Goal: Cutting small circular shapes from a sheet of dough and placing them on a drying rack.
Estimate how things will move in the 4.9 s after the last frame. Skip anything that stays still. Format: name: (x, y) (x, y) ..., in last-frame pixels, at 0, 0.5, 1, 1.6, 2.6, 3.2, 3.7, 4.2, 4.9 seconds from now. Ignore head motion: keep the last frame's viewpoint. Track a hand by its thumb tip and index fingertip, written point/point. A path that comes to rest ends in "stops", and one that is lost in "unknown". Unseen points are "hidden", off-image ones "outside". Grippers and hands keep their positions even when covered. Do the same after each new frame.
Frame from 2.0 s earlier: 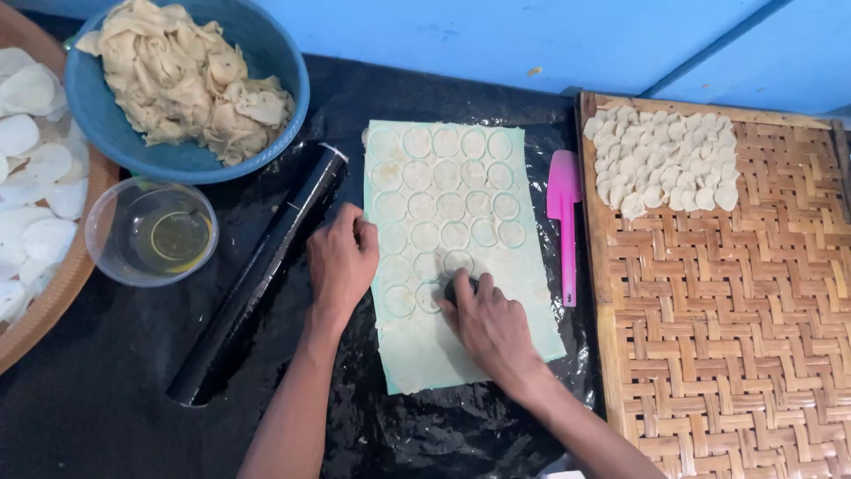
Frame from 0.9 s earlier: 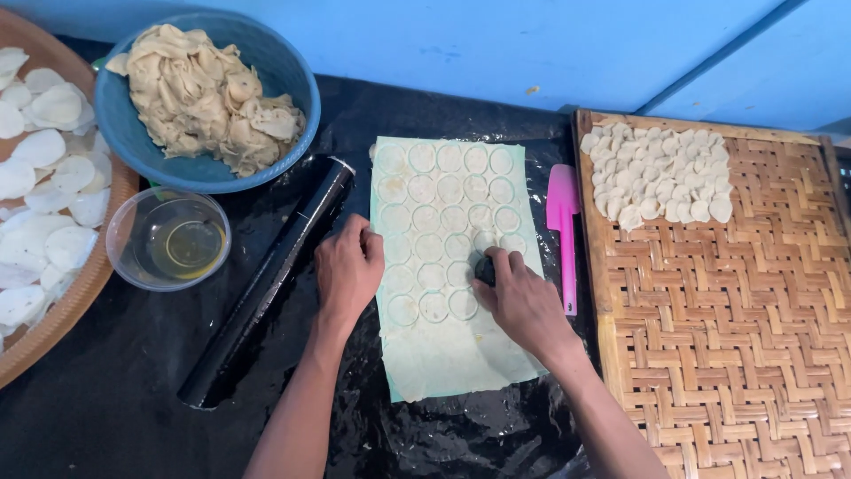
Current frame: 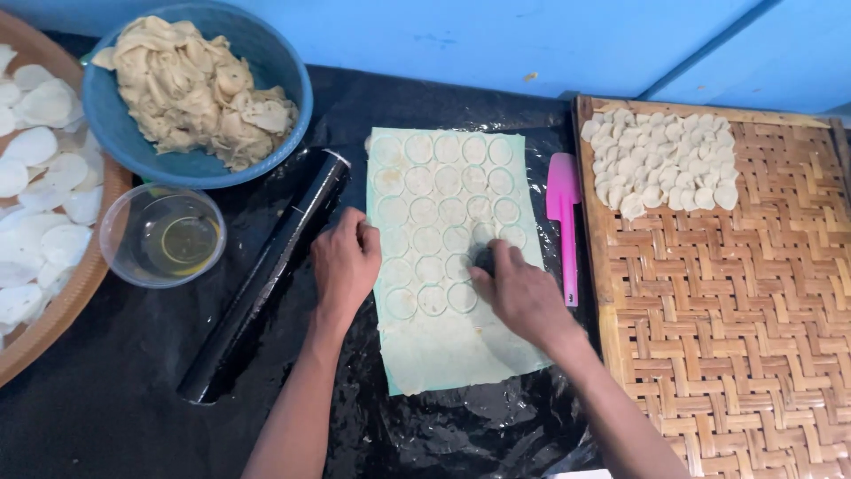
small black round cutter: (487, 259) (490, 291) (485, 294) (516, 272) (513, 263) (513, 291) (514, 293) (535, 376) (405, 292)
green board with dough sheet: (456, 257) (456, 257) (456, 257) (456, 257) (456, 257) (456, 257) (456, 257) (453, 256) (457, 213)
small dough disc: (505, 210) (505, 210) (505, 210) (505, 210) (505, 210) (505, 210) (505, 210) (506, 210) (505, 174)
small dough disc: (500, 181) (500, 181) (500, 181) (500, 181) (500, 181) (500, 181) (500, 181) (501, 180) (500, 145)
small dough disc: (500, 152) (500, 152) (500, 152) (500, 152) (500, 152) (500, 152) (500, 152) (502, 151) (499, 114)
small dough disc: (473, 180) (473, 180) (473, 180) (473, 180) (473, 180) (473, 180) (473, 180) (474, 177) (473, 143)
left hand: (368, 224)/(364, 225) (366, 224)/(364, 227) (365, 224)/(363, 225) (365, 225)/(363, 229) (363, 224)/(361, 228) (362, 225)/(361, 229) (362, 226)/(361, 230) (365, 221)/(366, 220) (380, 219)/(365, 197)
right hand: (474, 269)/(497, 252) (473, 300)/(506, 291) (472, 306)/(495, 286) (502, 280)/(527, 259) (506, 270)/(524, 254) (500, 301)/(525, 288) (501, 301)/(527, 291) (524, 382)/(544, 363) (393, 312)/(418, 279)

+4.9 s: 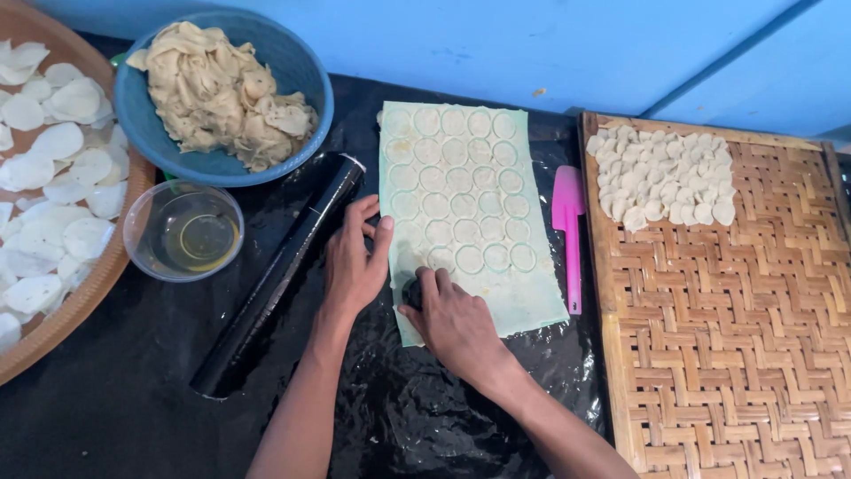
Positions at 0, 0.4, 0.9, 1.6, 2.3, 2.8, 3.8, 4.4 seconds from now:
small black round cutter: (414, 291) (414, 291) (413, 289) (423, 322) (445, 304) (444, 286) (441, 289) (447, 321)
left hand: (391, 220)/(376, 200) (393, 222)/(375, 205) (394, 222)/(374, 203) (396, 224)/(373, 204) (393, 226)/(371, 205) (393, 226)/(369, 206) (381, 233)/(371, 218) (381, 235)/(370, 222)
right hand: (401, 310)/(425, 279) (400, 308)/(418, 279) (401, 301)/(424, 275) (411, 344)/(427, 308) (432, 322)/(452, 303) (431, 296)/(462, 285) (433, 305)/(454, 282) (437, 330)/(467, 308)

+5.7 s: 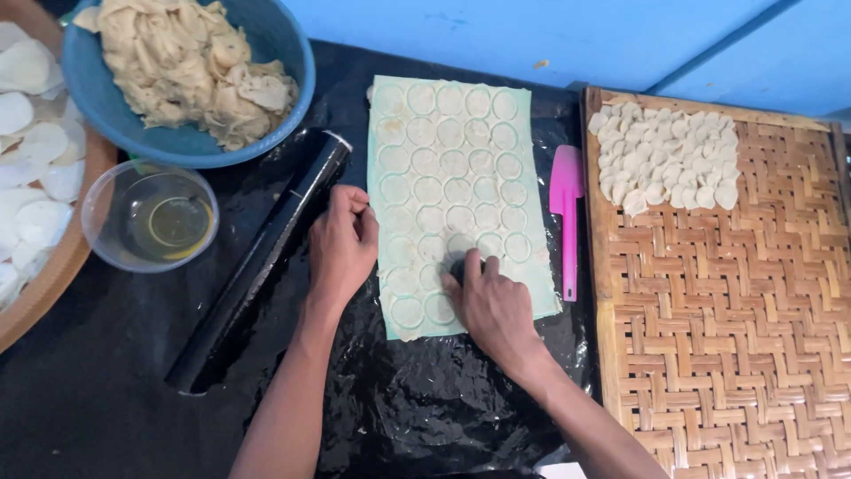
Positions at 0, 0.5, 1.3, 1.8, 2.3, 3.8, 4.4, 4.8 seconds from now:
small black round cutter: (463, 271) (461, 271) (468, 307) (466, 303) (495, 281) (493, 308) (494, 303) (528, 283)
right hand: (451, 276)/(481, 271) (446, 285)/(473, 262) (461, 317)/(483, 292) (456, 316)/(480, 284) (482, 291)/(507, 266) (479, 316)/(510, 301) (482, 315)/(510, 296) (515, 292)/(540, 270)

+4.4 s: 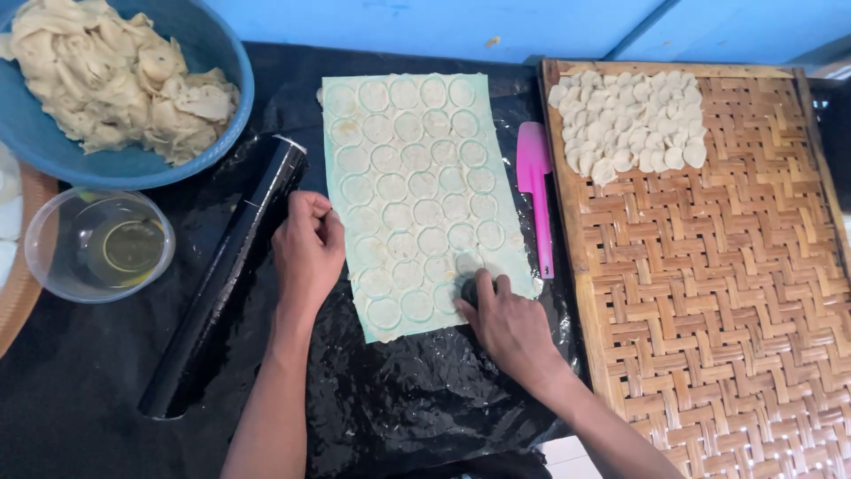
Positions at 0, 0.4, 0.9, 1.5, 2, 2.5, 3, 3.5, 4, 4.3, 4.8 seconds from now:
small black round cutter: (475, 289) (504, 264) (495, 264) (518, 270) (502, 293) (498, 296) (544, 165) (505, 132) (505, 132) hidden hidden
green board with dough sheet: (423, 200) (423, 200) (423, 200) (423, 200) (423, 200) (425, 214) (442, 226) (427, 226) (402, 220) (488, 213) (565, 236)
pink spatula: (536, 186) (536, 186) (536, 186) (536, 186) (536, 186) (536, 186) (536, 186) (540, 163) (567, 178) (655, 218) (662, 259)
small dough disc: (472, 153) (472, 153) (472, 153) (472, 153) (472, 153) (476, 170) (486, 168) (466, 164) (460, 191) (525, 198) (621, 209)
small dough disc: (464, 124) (464, 124) (464, 124) (464, 124) (464, 124) (469, 141) (477, 139) (455, 134) (451, 160) (521, 170) (615, 183)
small dough disc: (461, 92) (461, 92) (461, 92) (461, 92) (461, 92) (467, 111) (476, 103) (450, 100) (442, 85) (522, 116) (624, 157)
small dough disc: (436, 124) (436, 124) (436, 124) (436, 124) (436, 124) (441, 140) (452, 136) (427, 136) (497, 151) (535, 159) (595, 171)
left hand: (335, 214)/(324, 207) (333, 216)/(321, 210) (335, 215)/(324, 208) (335, 215)/(324, 207) (335, 216)/(324, 209) (331, 208)/(324, 206) (343, 205)/(347, 208) (319, 226)/(328, 233) (272, 233)/(292, 229) (368, 192)/(379, 187) (483, 177)/(489, 192)
right hand: (463, 302)/(489, 279) (491, 275)/(515, 249) (482, 277)/(505, 257) (504, 279)/(527, 256) (491, 299)/(523, 288) (486, 304)/(516, 295) (529, 166)/(551, 154) (520, 183)/(541, 183) (557, 222)/(572, 212) (639, 267)/(647, 249) (666, 305)/(662, 296)

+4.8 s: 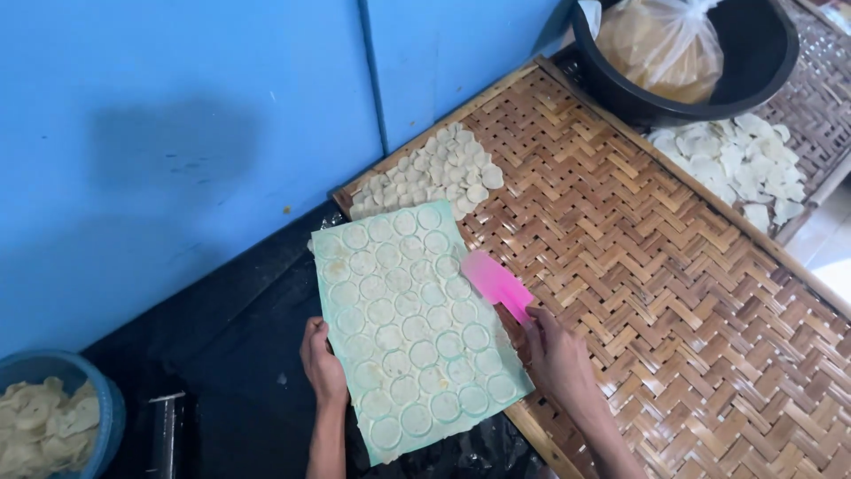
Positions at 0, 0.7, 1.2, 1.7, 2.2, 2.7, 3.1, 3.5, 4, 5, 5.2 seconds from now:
pink spatula: (501, 287) (494, 280) (485, 279) (499, 145) (496, 137) (488, 174) (475, 264) (474, 260) (465, 263) (496, 152) (494, 139)
small dough disc: (447, 266) (449, 267) (448, 256) (472, 123) (467, 120) (458, 130) stops
small dough disc: (436, 242) (439, 242) (437, 241) (440, 242) (440, 241) (428, 245) (423, 245) (428, 247) (427, 250) (472, 129) (471, 117)
left hand: (322, 325)/(338, 328) (322, 324)/(342, 325) (323, 325)/(341, 325) (330, 323)/(340, 320) (331, 323)/(341, 318) (317, 324)/(325, 311) (313, 327)/(322, 315) (321, 333)/(329, 320) stops
right hand: (530, 323)/(529, 311) (522, 310)/(521, 304) (513, 307)/(507, 319) (508, 169)/(512, 173) (501, 157)/(507, 161) (510, 206)/(512, 196) (495, 300)/(503, 287) (495, 291)/(504, 283) (490, 289)/(495, 283) (505, 176)/(502, 184) (503, 164)/(498, 170)

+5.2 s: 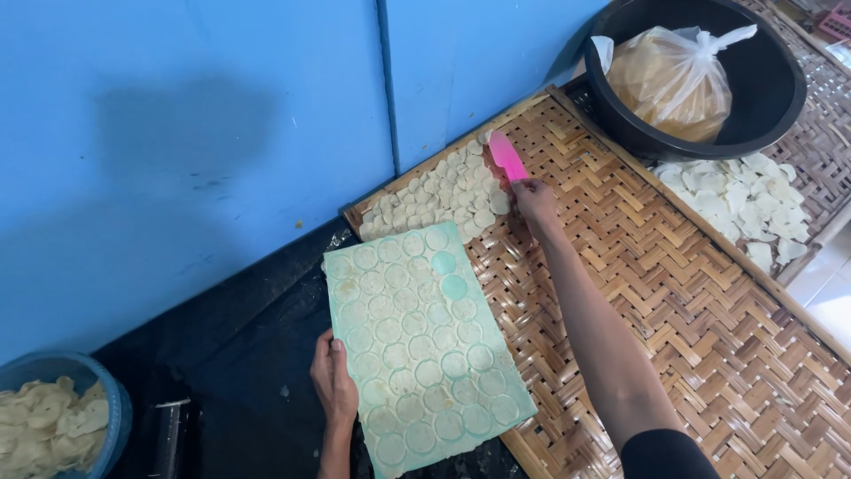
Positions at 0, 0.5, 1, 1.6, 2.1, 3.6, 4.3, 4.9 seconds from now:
pink spatula: (508, 158) (512, 152) (479, 254) (478, 257) (464, 258) (517, 172) (454, 259) (445, 259)
small dough disc: (436, 238) (435, 238) (437, 240) (436, 240) (431, 236) (480, 153) stops
small dough disc: (419, 269) (418, 268) (420, 269) (419, 269) (418, 270) (418, 267) (417, 268) (410, 248)
right hand: (515, 182)/(511, 188) (522, 178)/(530, 169) (498, 285)/(505, 272) (496, 286)/(501, 277) (489, 288)/(483, 287) (535, 204)/(540, 193) (476, 291)/(483, 282) (468, 287)/(471, 275)

